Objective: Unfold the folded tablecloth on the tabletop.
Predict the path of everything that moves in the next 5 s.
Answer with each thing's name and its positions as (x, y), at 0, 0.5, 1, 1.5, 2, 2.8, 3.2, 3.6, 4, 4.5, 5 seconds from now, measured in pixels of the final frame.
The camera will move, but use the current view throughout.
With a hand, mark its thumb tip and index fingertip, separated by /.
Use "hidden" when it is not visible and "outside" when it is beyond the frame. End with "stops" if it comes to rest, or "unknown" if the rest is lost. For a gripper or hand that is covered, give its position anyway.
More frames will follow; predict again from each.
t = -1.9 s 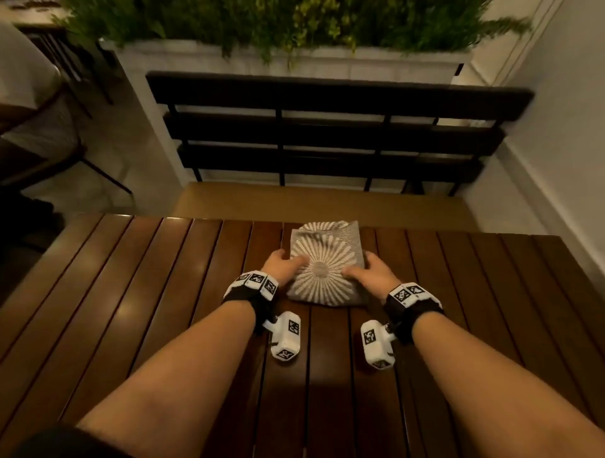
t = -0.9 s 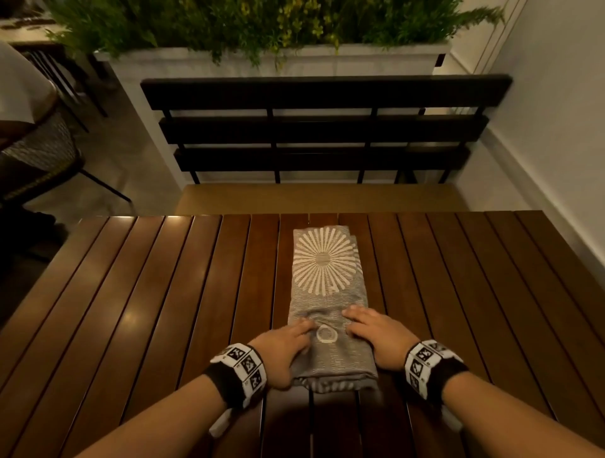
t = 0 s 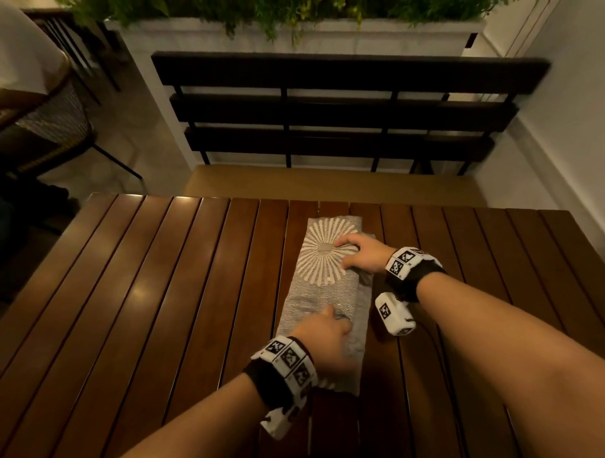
gray sunburst-patterned tablecloth: (326, 297) (296, 317) (286, 310) (286, 303) (318, 278) (329, 273) (349, 274) (360, 277) (360, 275) (359, 281) (357, 275)
left hand: (355, 363)/(342, 338) (231, 334)/(251, 319) (236, 327)/(235, 314) (328, 348)/(297, 317) (351, 323)/(333, 296) (385, 298)/(383, 288) (467, 324)/(451, 282) (411, 318)/(405, 277) (408, 320)/(394, 278) (371, 283)/(356, 246) (371, 283)/(356, 248)
right hand: (342, 264)/(333, 246) (253, 239)/(252, 221) (290, 275)/(274, 278) (287, 266)/(309, 236) (320, 250)/(342, 221) (366, 224)/(373, 224) (438, 231)/(445, 200) (413, 265)/(406, 247) (393, 247)/(387, 229) (435, 237)/(447, 223) (412, 259)/(415, 238)

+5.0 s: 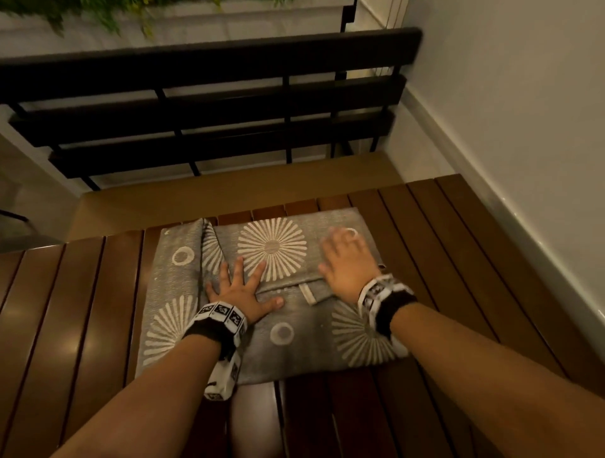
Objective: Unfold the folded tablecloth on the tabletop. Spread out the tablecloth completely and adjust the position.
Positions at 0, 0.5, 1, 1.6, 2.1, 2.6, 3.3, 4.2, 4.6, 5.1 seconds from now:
gray sunburst-patterned tablecloth: (267, 295) (270, 311) (282, 322) (257, 325) (260, 326) (252, 367) (255, 373) (250, 336) (250, 336) (245, 312)
left hand: (283, 300)/(264, 262) (296, 329)/(270, 281) (236, 360)/(215, 305) (96, 380)/(98, 365) (177, 369)/(169, 327) (122, 367)/(76, 343) (108, 376)/(112, 376) (187, 400)/(173, 334) (179, 432)/(176, 351) (179, 377)/(163, 349)
right hand: (319, 264)/(321, 238) (360, 300)/(371, 275) (283, 315)/(295, 283) (107, 277)/(131, 258) (213, 326)/(230, 286) (308, 296)/(322, 277) (357, 297)/(360, 303) (299, 351)/(310, 290) (320, 393)/(303, 311) (310, 346)/(319, 298)

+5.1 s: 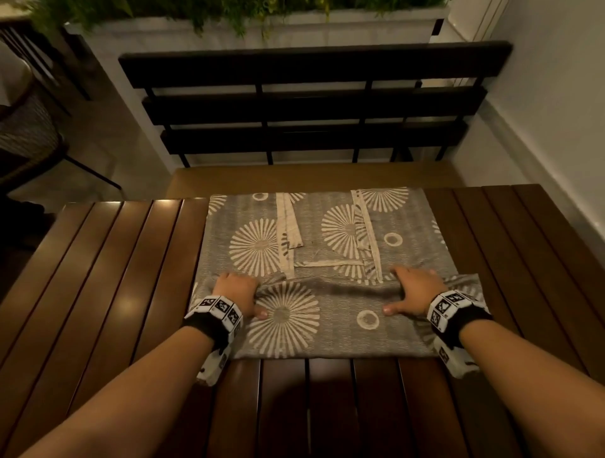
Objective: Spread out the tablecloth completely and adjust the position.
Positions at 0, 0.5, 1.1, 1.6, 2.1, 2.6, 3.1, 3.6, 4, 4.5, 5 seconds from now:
gray sunburst-patterned tablecloth: (326, 272) (320, 286) (326, 318) (334, 317) (359, 313) (335, 305) (341, 314) (346, 316) (342, 299) (342, 290) (346, 253)
left hand: (268, 313)/(255, 290) (256, 396)/(251, 386) (290, 391)/(286, 337) (306, 401)/(314, 341) (317, 300)/(331, 253) (339, 346)/(309, 301) (305, 360)/(288, 320) (251, 246)/(224, 235) (223, 241)/(207, 247) (257, 235)/(243, 241) (213, 155)/(242, 165)
right hand: (381, 310)/(390, 273) (421, 379)/(414, 377) (407, 359)/(412, 327) (457, 381)/(464, 353) (367, 377)/(403, 322) (420, 311)/(417, 266) (378, 346)/(376, 299) (428, 242)/(424, 241) (453, 235)/(484, 237) (434, 234)/(454, 231) (483, 151)/(462, 156)

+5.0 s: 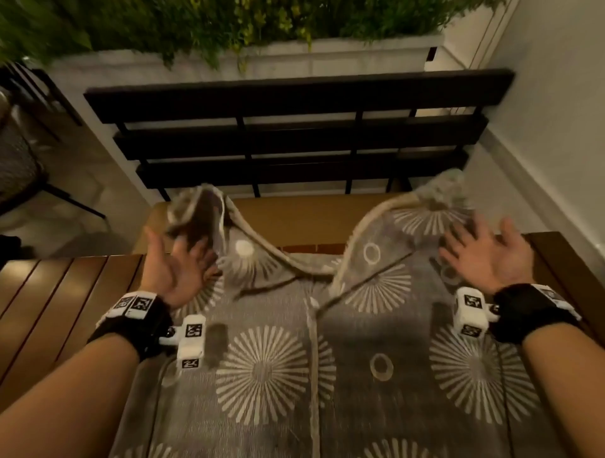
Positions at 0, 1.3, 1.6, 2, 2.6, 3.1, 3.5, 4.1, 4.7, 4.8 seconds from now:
gray sunburst-patterned tablecloth: (326, 345) (323, 355) (318, 339) (311, 334) (311, 333) (314, 346) (324, 392) (332, 457) outside outside
left hand: (156, 223)/(202, 225) (324, 337)/(312, 287) (320, 346)/(314, 314) (308, 343)/(325, 339) (324, 359)/(327, 324) (322, 390)/(322, 339) (288, 405)/(269, 357) outside outside outside
right hand: (496, 214)/(468, 210) (309, 274)/(297, 272) (287, 266)/(278, 252) (293, 245)/(288, 250) (316, 233)/(316, 229) (294, 274)/(288, 255) (333, 386)/(322, 349) outside/(396, 457) outside outside

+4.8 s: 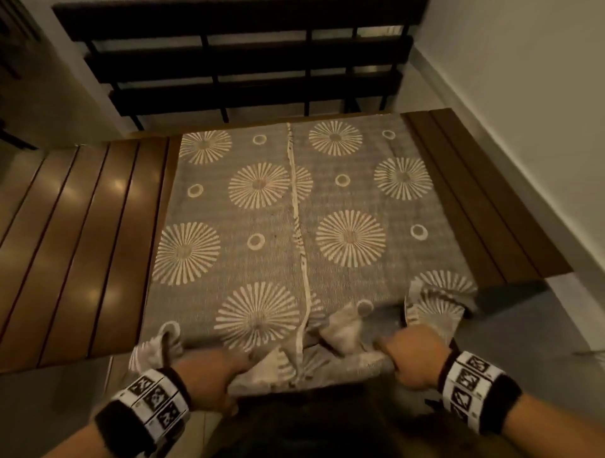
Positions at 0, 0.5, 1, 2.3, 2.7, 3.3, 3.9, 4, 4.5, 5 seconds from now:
gray sunburst-patterned tablecloth: (301, 246) (305, 233) (303, 238) (273, 228) (272, 227) (278, 223) (280, 217) (279, 218) (281, 217) (266, 210)
left hand: (242, 411)/(263, 377) (284, 331)/(291, 289) (297, 323)/(308, 275) (251, 249)/(230, 219) (274, 238)/(257, 204) (284, 240)/(268, 204) (292, 257)/(271, 215) (294, 257)/(272, 216) (295, 265)/(274, 226) (230, 259)/(238, 255)
right hand: (387, 370)/(380, 353) (382, 311)/(374, 305) (298, 304)/(302, 304) (334, 233)/(350, 210) (298, 223)/(301, 198) (290, 229)/(298, 200) (290, 225)/(298, 203) (291, 225)/(298, 203) (293, 219)/(300, 209) (250, 165)/(256, 152)

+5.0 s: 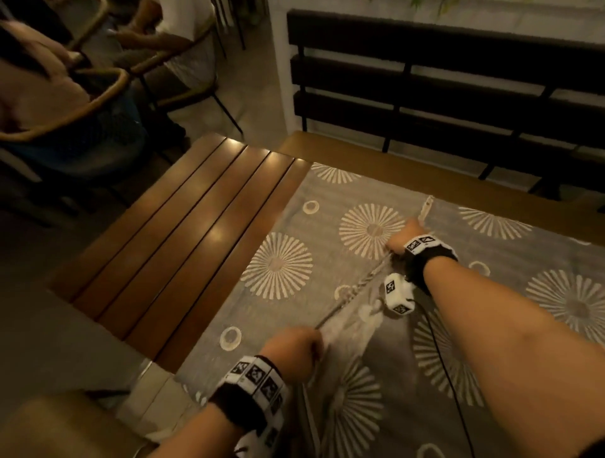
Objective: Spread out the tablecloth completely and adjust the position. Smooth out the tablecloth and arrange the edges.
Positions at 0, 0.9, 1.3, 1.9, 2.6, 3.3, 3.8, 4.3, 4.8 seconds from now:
gray sunburst-patterned tablecloth: (378, 312) (248, 250) (295, 273) (348, 301) (366, 304) (447, 325) (545, 377) (483, 346) (396, 329)
left hand: (310, 356)/(321, 353) (136, 289)/(140, 273) (218, 289)/(231, 279) (399, 279)/(401, 248) (407, 268)/(424, 249) (551, 273)/(569, 274) outside (453, 316)/(445, 276) (336, 293)/(327, 253)
right hand: (387, 241)/(402, 225) (219, 204)/(216, 203) (291, 257)/(293, 256) (345, 374)/(366, 329) (364, 385)/(371, 339) (526, 447)/(487, 411) outside (508, 414)/(522, 381) (452, 388)/(492, 365)

